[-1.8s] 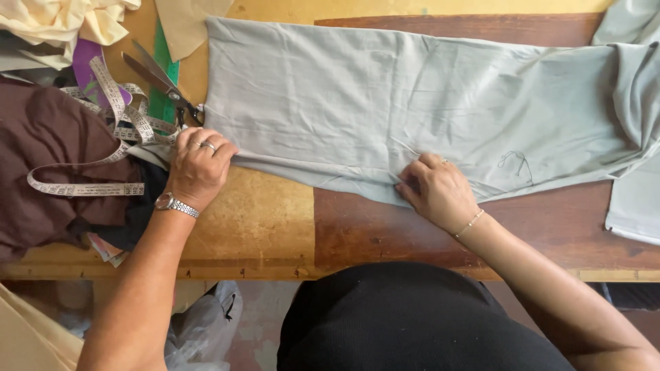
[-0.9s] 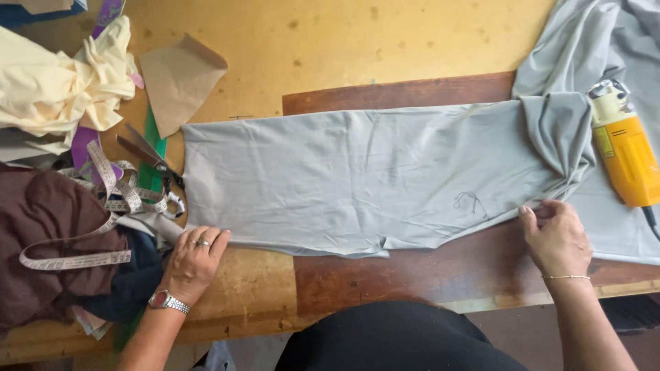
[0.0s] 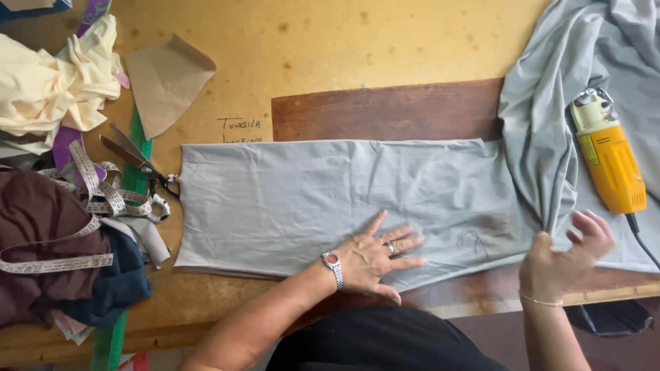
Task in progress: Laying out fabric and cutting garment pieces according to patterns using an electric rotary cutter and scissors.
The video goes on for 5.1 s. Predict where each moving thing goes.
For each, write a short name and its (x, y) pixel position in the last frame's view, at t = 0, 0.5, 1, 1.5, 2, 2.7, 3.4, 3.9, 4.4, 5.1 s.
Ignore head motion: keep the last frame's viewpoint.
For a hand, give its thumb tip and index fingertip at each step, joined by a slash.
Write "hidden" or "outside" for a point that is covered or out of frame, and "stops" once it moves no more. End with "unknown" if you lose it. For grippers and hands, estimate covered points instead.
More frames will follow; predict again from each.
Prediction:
light gray fabric: (402, 206) (409, 202) (398, 195) (410, 195) (396, 201) (404, 199) (384, 198) stops
left hand: (400, 303)/(425, 260) (349, 182)/(334, 141) (330, 199)/(316, 154) (350, 188)/(348, 154) (379, 180)/(378, 148) (366, 178)/(340, 139) (262, 272)/(223, 248) (238, 308)/(192, 287) (106, 342)/(100, 318) (108, 326)/(125, 305)
right hand: (550, 240)/(577, 217) (478, 139)/(486, 114) (428, 163)/(451, 129) (351, 185)/(357, 147) (390, 169)/(405, 133) (438, 163)/(463, 132) unknown

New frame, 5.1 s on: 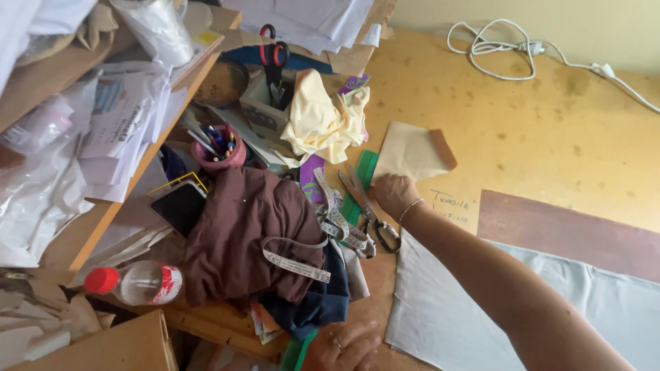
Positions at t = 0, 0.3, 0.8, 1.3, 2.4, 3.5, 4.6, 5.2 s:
brown paper pattern piece: (415, 151) (427, 151) (528, 363) (486, 328) (458, 267) (455, 258) (452, 256) (450, 255)
pink tailor's chalk: (365, 135) (365, 135) (365, 135) (365, 135) (365, 135) (365, 135) (365, 131) (380, 168)
left hand: (366, 352)/(381, 338) outside outside/(492, 345) (457, 272)/(458, 258) (476, 300)/(463, 249) (478, 295)/(474, 256) (465, 273)/(474, 247) (472, 277)/(477, 249)
right hand: (372, 185)/(386, 192) (404, 157)/(411, 162) outside (525, 299)/(523, 303) (487, 245)/(485, 244) (493, 324)/(485, 269) (371, 133)/(368, 131) unknown

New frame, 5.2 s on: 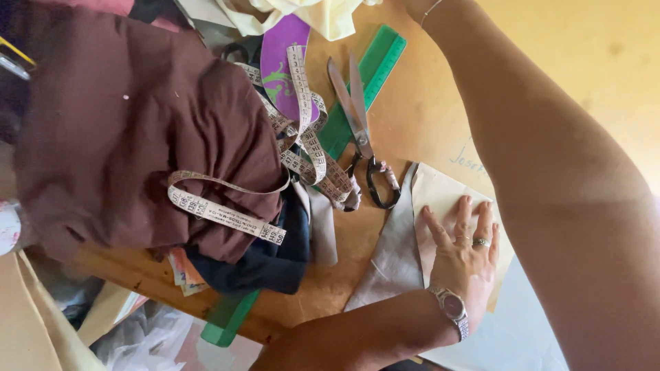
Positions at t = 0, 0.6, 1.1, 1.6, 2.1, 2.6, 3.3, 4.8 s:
brown paper pattern piece: (459, 222) (466, 219) (461, 222) (464, 219) (465, 233) (471, 242) (512, 275) (470, 248)
pink tailor's chalk: (402, 67) (413, 184) (408, 190) (528, 180) (479, 259) (467, 266) (415, 229) hidden
left hand: (478, 259)/(497, 222) (480, 259)/(495, 220) (478, 264)/(493, 217) (471, 250)/(492, 218) (444, 248)/(466, 227) (455, 240)/(473, 251) (583, 270)/(487, 271) (439, 271)/(464, 254)

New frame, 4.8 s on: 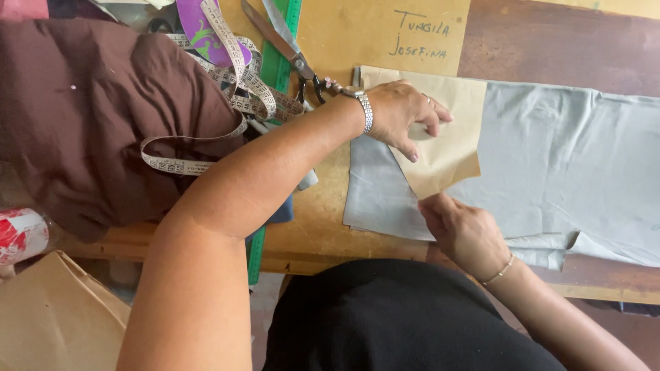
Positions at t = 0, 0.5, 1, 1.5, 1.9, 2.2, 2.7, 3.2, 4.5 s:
brown paper pattern piece: (435, 129) (434, 130) (426, 117) (428, 110) (425, 114) stops
pink tailor's chalk: hidden (429, 199) (457, 189) (483, 178) (503, 171) (515, 172) (490, 172) (486, 187) (452, 189)
left hand: (413, 160)/(433, 138) (417, 160)/(431, 137) (437, 161)/(465, 153) (448, 162)/(469, 157) (411, 180)/(470, 155) (445, 177)/(472, 155) (475, 180)/(473, 153) (459, 160)/(472, 154) (454, 172)/(471, 154)
right hand: (426, 215)/(430, 208) (437, 203)/(438, 205) (438, 205)/(431, 200) (461, 197)/(452, 190) (509, 174)/(507, 171) (512, 175)/(513, 170) (488, 180)/(491, 170) (491, 192)/(489, 188) (467, 192)/(460, 194)

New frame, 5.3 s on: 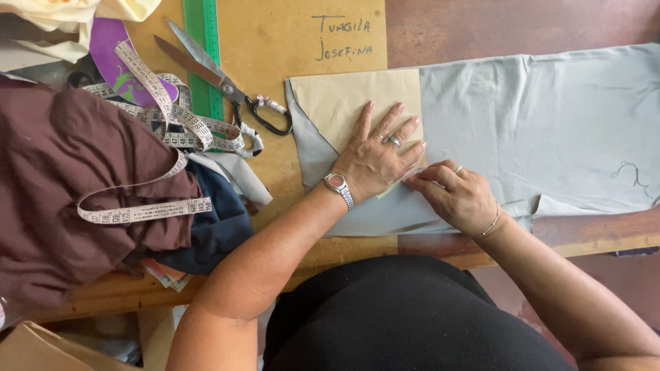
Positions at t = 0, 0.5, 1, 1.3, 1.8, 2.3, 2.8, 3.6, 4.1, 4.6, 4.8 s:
brown paper pattern piece: (366, 115) (367, 114) (367, 115) (366, 114) (366, 115) (365, 116) (367, 114) (445, 117) (491, 123) (502, 113) (499, 111)
pink tailor's chalk: (408, 178) (421, 171) (455, 163) (444, 162) (435, 153) (431, 103) (447, 26) (513, 136) (557, 131) (549, 119) (554, 114)
left hand: (415, 164)/(423, 144) (414, 162)/(421, 143) (416, 166)/(423, 144) (416, 165)/(423, 143) (415, 163)/(422, 143) (414, 164)/(422, 142) (407, 151)/(427, 140) (412, 175)/(412, 147) (391, 161)/(359, 115) (525, 147)/(509, 91) (519, 145)/(502, 85)
right hand: (418, 180)/(415, 184) (435, 172)/(431, 177) (460, 168)/(456, 162) (441, 164)/(446, 163) (434, 159)/(437, 153) (430, 106)/(435, 103) (441, 23)/(442, 39) (492, 139)/(504, 120) (539, 142)/(546, 120) (534, 127)/(539, 105) (537, 122)/(539, 101)

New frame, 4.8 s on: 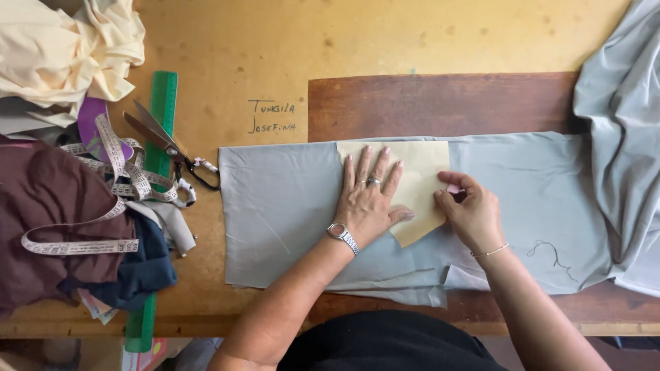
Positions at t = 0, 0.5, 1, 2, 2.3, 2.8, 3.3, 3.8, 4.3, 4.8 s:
pink tailor's chalk: (455, 190) (454, 171) (457, 163) (462, 148) (465, 147) (464, 147) (463, 148) (462, 148) (430, 171) hidden
right hand: (440, 196)/(443, 177) (449, 185)/(452, 162) (454, 169)/(466, 134) (442, 149)/(453, 144) (445, 151)/(454, 144) (464, 136)/(472, 130) (452, 151)/(452, 141) (439, 150)/(454, 142) (429, 187)/(430, 164) (426, 180)/(431, 160)

